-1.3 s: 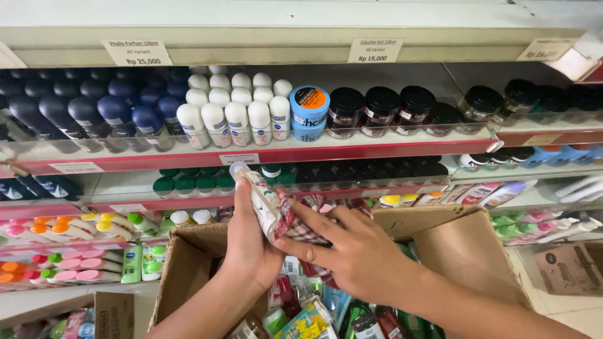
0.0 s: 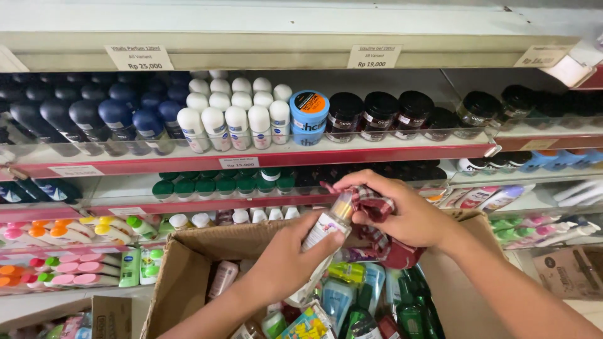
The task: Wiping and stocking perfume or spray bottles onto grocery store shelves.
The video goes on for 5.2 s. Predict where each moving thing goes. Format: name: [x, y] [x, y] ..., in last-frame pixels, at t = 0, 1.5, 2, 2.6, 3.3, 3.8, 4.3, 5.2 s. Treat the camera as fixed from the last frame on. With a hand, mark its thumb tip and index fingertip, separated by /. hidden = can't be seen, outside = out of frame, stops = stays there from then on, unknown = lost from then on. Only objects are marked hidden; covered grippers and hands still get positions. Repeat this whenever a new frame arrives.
white floral spray bottle: [320, 245] [324, 257] [313, 242] [320, 239] [314, 242] [326, 237] [333, 259] [322, 218]
red plaid cloth: [382, 228] [374, 228] [375, 256] [372, 230] [350, 242] [386, 249] [385, 260] [373, 282]
left hand: [338, 235]/[335, 225] [324, 224]/[338, 215] [315, 221]/[322, 206] [309, 212]/[326, 193] [321, 223]/[315, 198] [335, 234]/[331, 187] [332, 257]/[327, 194] [313, 221]/[325, 188]
right hand: [352, 217]/[335, 184] [365, 229]/[328, 185] [358, 250]/[320, 203] [354, 228]/[344, 178] [337, 242]/[332, 213] [361, 229]/[358, 198] [356, 243]/[358, 209] [355, 276]/[329, 241]

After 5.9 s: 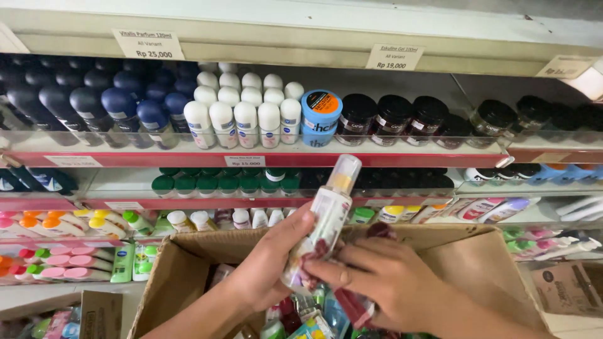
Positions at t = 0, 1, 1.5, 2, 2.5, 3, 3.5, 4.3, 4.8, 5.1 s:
white floral spray bottle: [320, 228] [295, 221] [284, 216] [285, 224] [336, 238] [321, 230] [333, 240] [336, 262] [334, 259] [341, 233]
red plaid cloth: [353, 282] [355, 279] [362, 272] [364, 270] [381, 274] [376, 262] [369, 278] [385, 232] [379, 233] [352, 278]
left hand: [307, 216]/[332, 207] [288, 204]/[305, 197] [269, 195]/[293, 202] [274, 199]/[288, 206] [319, 223]/[337, 190] [309, 212]/[331, 204] [321, 224]/[340, 207] [329, 238]/[354, 243] [327, 232]/[351, 236] [324, 232]/[345, 235]
right hand: [343, 302]/[311, 270] [341, 317]/[299, 302] [351, 282]/[309, 265] [354, 290]/[327, 272] [359, 284]/[329, 250] [360, 274]/[322, 225] [373, 301]/[320, 266] [351, 254]/[359, 232] [349, 237]/[360, 221] [324, 286]/[322, 288]

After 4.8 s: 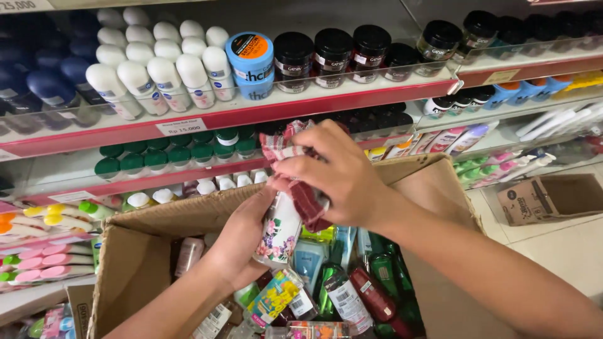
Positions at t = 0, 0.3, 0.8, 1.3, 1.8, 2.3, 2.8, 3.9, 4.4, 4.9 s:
white floral spray bottle: [283, 215] [288, 187] [271, 184] [279, 192] [259, 192] [254, 160] outside outside outside outside
red plaid cloth: [300, 179] [284, 230] [278, 235] [272, 238] [321, 179] [272, 257] stops
left hand: [271, 189]/[298, 189] [269, 189]/[293, 189] [257, 179]/[269, 175] [256, 186]/[278, 177] [241, 176]/[284, 173] [238, 170]/[256, 144] [499, 41]/outside outside outside outside
right hand: [275, 189]/[282, 171] [260, 243]/[255, 245] [258, 285]/[255, 268] [253, 294]/[248, 283] [304, 155]/[306, 146] [288, 255]/[269, 188] [491, 37]/outside outside outside outside

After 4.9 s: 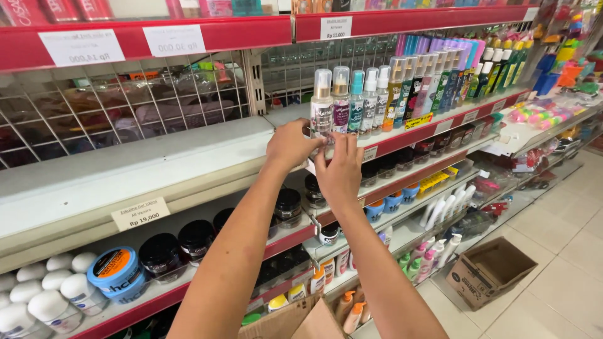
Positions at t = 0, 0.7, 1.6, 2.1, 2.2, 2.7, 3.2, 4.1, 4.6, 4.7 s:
white floral spray bottle: [321, 108] [321, 111] [325, 122] [325, 122] [325, 122] hidden hidden hidden hidden hidden
left hand: [324, 142]/[310, 128] [321, 144]/[308, 136] [310, 147]/[300, 136] [194, 273]/[201, 255] [160, 325]/[169, 307] outside outside outside outside outside
right hand: [322, 149]/[331, 134] [318, 153]/[331, 137] [321, 155]/[332, 139] [323, 160]/[338, 140] [325, 162]/[342, 141] outside outside outside outside outside

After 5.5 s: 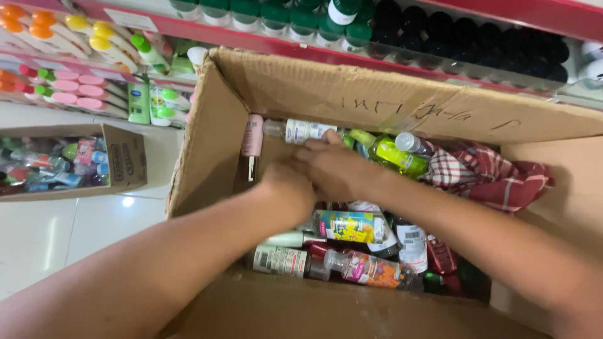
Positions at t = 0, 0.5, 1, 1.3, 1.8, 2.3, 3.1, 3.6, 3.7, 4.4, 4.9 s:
red plaid cloth: [482, 177] [482, 177] [482, 177] [501, 183] [496, 157] [502, 133] outside outside outside outside [528, 82]
pink perfume bottle with silver cap: [350, 155] [384, 141] [476, 61] [412, 35] [411, 87] [433, 80] [449, 50] [481, 38] outside hidden outside
left hand: [289, 214]/[296, 207] [382, 166]/[371, 85] [495, 39]/[507, 44] outside [471, 110]/[438, 86] [493, 120]/[493, 70] [574, 114]/[515, 17] [568, 117]/[561, 25] [588, 79]/outside unknown
right hand: [309, 191]/[289, 169] [389, 124]/[405, 95] [558, 62]/[559, 36] [448, 226]/[427, 186] [533, 118]/[519, 65] [539, 96]/[554, 43] outside outside outside unknown

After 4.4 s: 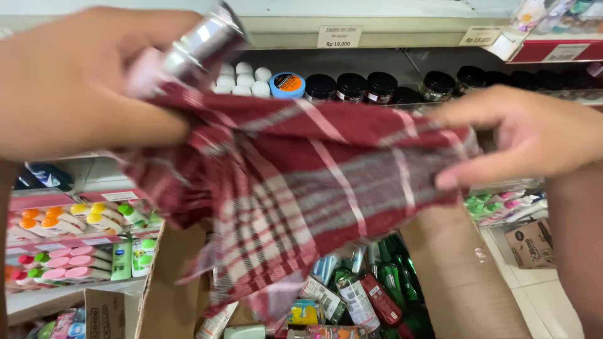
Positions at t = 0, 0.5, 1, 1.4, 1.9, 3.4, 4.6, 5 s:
red plaid cloth: [292, 184] [291, 170] [308, 296] [311, 271] [311, 264] [338, 252] [351, 218] [330, 224]
pink perfume bottle with silver cap: [179, 58] [180, 116] [246, 333] [237, 225] [294, 331] [296, 242] [277, 189] [282, 183]
left hand: [188, 134]/[199, 88] [181, 162]/[184, 133] outside/[260, 323] [252, 250]/[236, 228] outside/[286, 336] [307, 268]/[296, 226] [291, 211]/[274, 191] [307, 201]/[290, 204]
right hand: [449, 189]/[411, 160] [422, 191]/[417, 153] [407, 328]/[411, 316] [401, 275]/[386, 242] [323, 249]/[320, 248] [348, 240]/[338, 233] [419, 221]/[405, 179] [375, 212]/[361, 161]

